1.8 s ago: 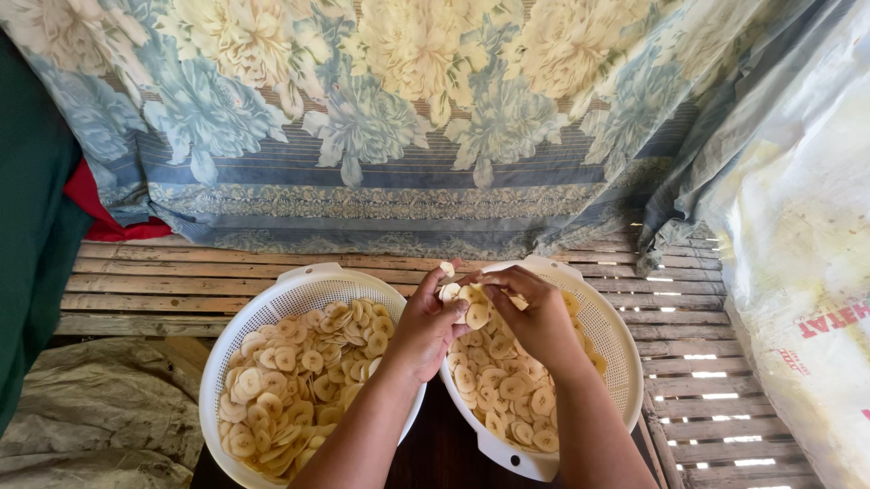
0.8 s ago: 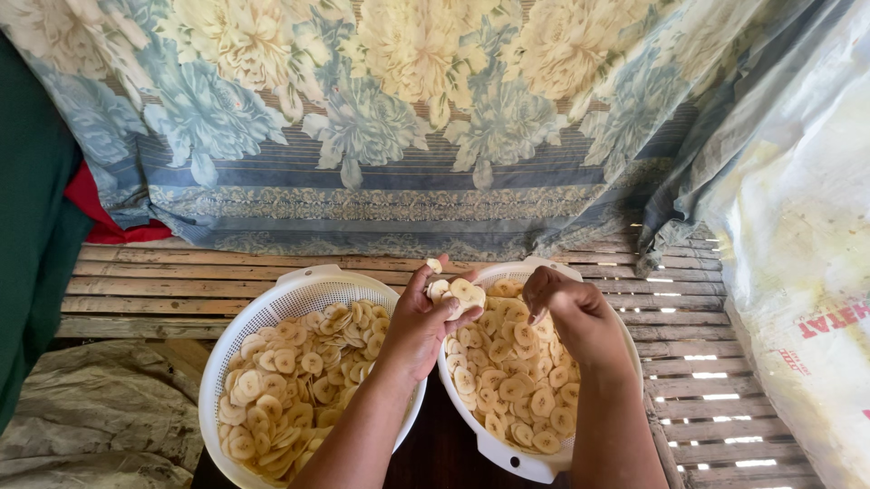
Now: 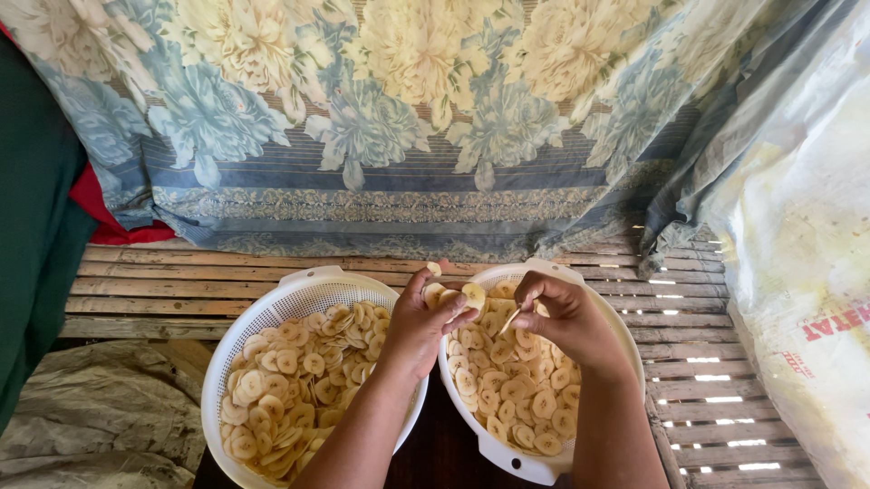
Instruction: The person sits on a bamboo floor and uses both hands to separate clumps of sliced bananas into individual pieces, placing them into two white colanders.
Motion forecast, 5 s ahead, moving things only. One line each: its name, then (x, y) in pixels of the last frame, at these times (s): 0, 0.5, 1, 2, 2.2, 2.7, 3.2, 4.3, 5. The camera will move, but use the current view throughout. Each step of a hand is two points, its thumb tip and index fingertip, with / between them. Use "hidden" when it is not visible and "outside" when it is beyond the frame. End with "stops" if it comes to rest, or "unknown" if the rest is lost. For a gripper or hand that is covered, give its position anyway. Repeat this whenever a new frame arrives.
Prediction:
clump of banana slices: (454, 297) (453, 299) (452, 300) (472, 314) (474, 313) (457, 300) (460, 317) (466, 308) (465, 305)
left hand: (460, 294)/(447, 264) (464, 296)/(452, 267) (453, 292)/(450, 266) (486, 320)/(488, 296) (490, 321)/(493, 306) (468, 300)/(463, 278) (446, 296)/(457, 271) (467, 300)/(477, 302) (465, 309)/(450, 260)
right hand: (513, 321)/(519, 314) (489, 300)/(485, 291) (546, 277)/(558, 270) (509, 292)/(503, 274) (492, 299)/(489, 290) (509, 289)/(503, 287) (482, 314)/(480, 290) (499, 299)/(494, 292) (479, 313)/(475, 281)

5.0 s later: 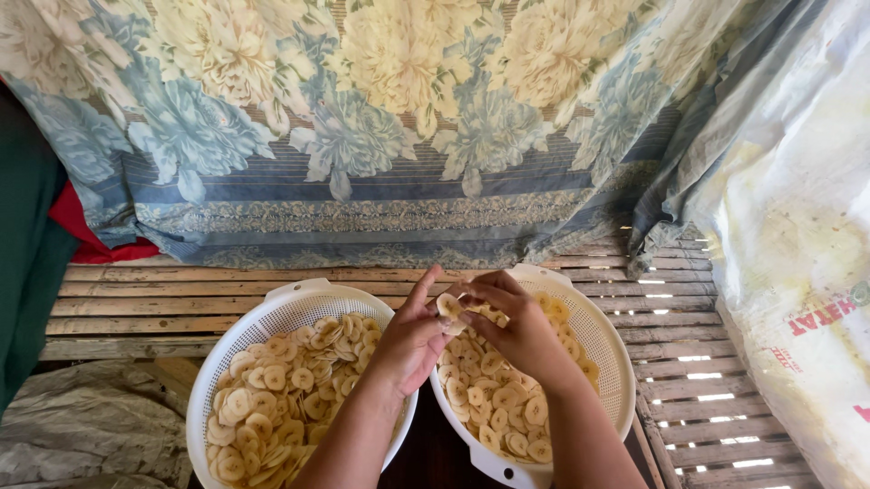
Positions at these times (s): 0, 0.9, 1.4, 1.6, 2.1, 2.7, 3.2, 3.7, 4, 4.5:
clump of banana slices: (451, 312) (460, 307) (476, 292) (473, 299) (470, 308) hidden hidden hidden hidden hidden
clump of banana slices: hidden hidden hidden hidden hidden (265, 363) (285, 386) (293, 397) (292, 358) (445, 280)
left hand: (451, 317)/(435, 267) (458, 306)/(440, 257) (469, 315)/(468, 290) (457, 308)/(459, 292) (472, 318)/(462, 314) (280, 368)/(245, 353) (307, 395)/(295, 365) (300, 417)/(308, 376) (294, 358)/(301, 335) (445, 275)/(440, 266)
right hand: (466, 321)/(459, 288) (471, 302)/(465, 293) (491, 294)/(486, 285) (493, 298)/(488, 289) (481, 311)/(477, 304) (506, 280)/(501, 279) (500, 288)/(491, 285) (496, 292)/(491, 289) (494, 291)/(488, 290) (480, 295)/(477, 260)

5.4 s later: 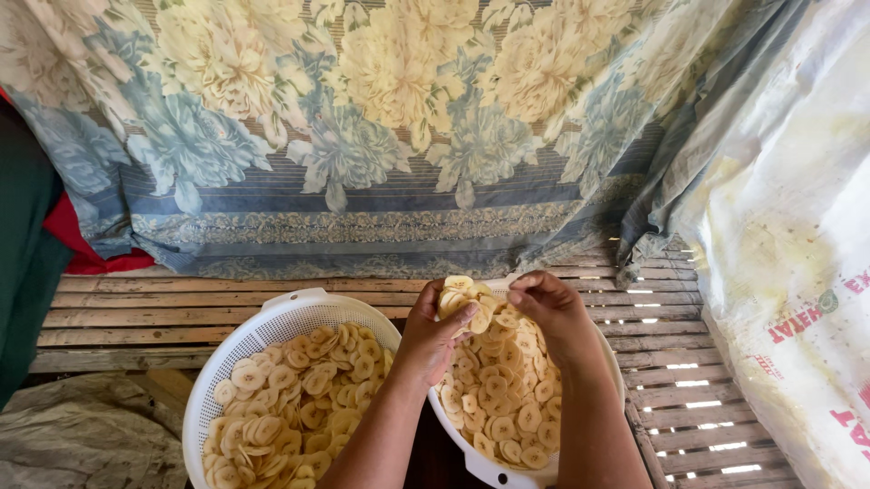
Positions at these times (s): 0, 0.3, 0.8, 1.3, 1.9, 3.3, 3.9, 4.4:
clump of banana slices: (465, 303) (479, 317) (476, 314) (468, 309) (458, 294) stops
left hand: (473, 308)/(462, 286) (490, 323)/(483, 299) (485, 314)/(483, 293) (472, 307)/(472, 287) (456, 292)/(454, 274) (454, 301)/(450, 272) stops
right hand: (512, 296)/(514, 291) (491, 298)/(488, 293) (492, 301)/(492, 287) (533, 280)/(526, 275) (467, 321)/(475, 294) (488, 304)/(491, 289) (481, 303)/(483, 295) (482, 310)/(482, 295)

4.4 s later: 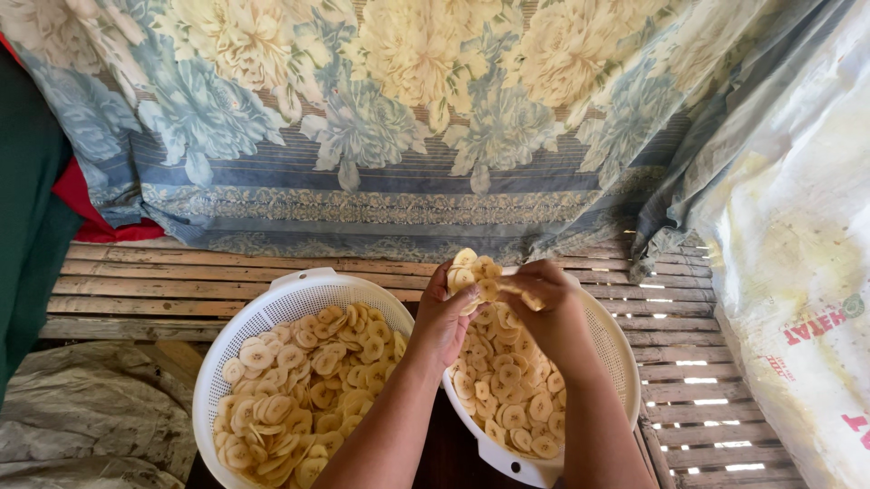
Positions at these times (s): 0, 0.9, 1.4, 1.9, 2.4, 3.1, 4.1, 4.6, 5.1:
clump of banana slices: (473, 278) (481, 283) (483, 286) (481, 281) (478, 285) (468, 289) (473, 294) (474, 300) (487, 316)
left hand: (477, 286)/(470, 258) (487, 293)/(479, 265) (490, 297)/(484, 268) (488, 292)/(478, 261) (488, 299)/(480, 270) (474, 296)/(466, 269) (450, 290)/(469, 269) (456, 294)/(477, 275) (479, 307)/(492, 288)
right hand: (500, 297)/(500, 282) (532, 272)/(530, 260) (508, 286)/(514, 267) (513, 286)/(516, 266) (506, 287)/(504, 278) (540, 279)/(540, 279) (511, 293)/(519, 283) (486, 306)/(487, 297) (497, 295)/(499, 280)

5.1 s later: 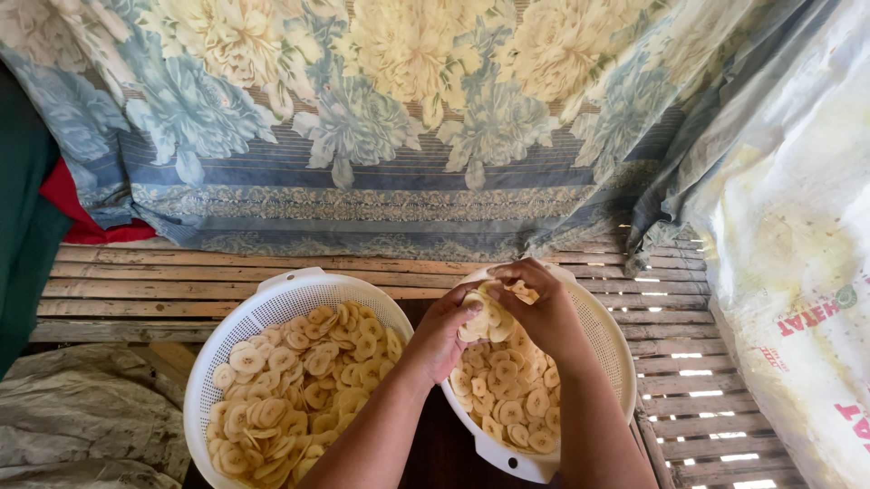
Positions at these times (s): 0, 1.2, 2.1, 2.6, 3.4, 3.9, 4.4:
left hand: (476, 305)/(488, 286) (482, 301)/(485, 296) (451, 291)/(479, 275) (463, 298)/(482, 275) (464, 315)/(483, 272) (466, 309)/(481, 272) (468, 307)/(474, 272)
right hand: (494, 292)/(495, 277) (520, 276)/(515, 269) (474, 312)/(469, 292) (503, 279)/(499, 269) (510, 276)/(509, 264) (479, 310)/(477, 293) (519, 289)/(511, 275)

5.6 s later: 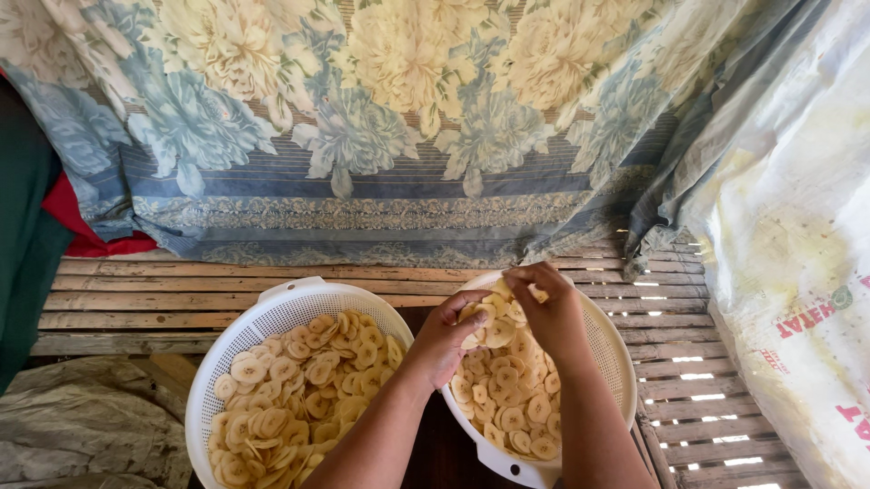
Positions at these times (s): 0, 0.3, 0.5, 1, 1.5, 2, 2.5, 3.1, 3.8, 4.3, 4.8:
clump of banana slices: (491, 318) (485, 318) (485, 316) (485, 318) (482, 316) (461, 304) (467, 305) (465, 307) (472, 314) (471, 308) (473, 306)
left hand: (483, 313)/(488, 296) (482, 309)/(483, 286) (481, 308)/(484, 291) (478, 304)/(482, 306) (468, 298)/(472, 295) (469, 303)/(463, 281) (474, 304)/(468, 281) (479, 307)/(473, 283) (490, 316)/(483, 286) stops
right hand: (509, 280)/(506, 274) (506, 291)/(506, 283) (509, 287)/(507, 279) (500, 293)/(497, 288) (516, 280)/(515, 289) (490, 296)/(490, 288) (503, 294)/(502, 285) (515, 289)/(509, 282) (525, 289)/(521, 283) (498, 306)/(491, 294) (500, 308)/(496, 301)

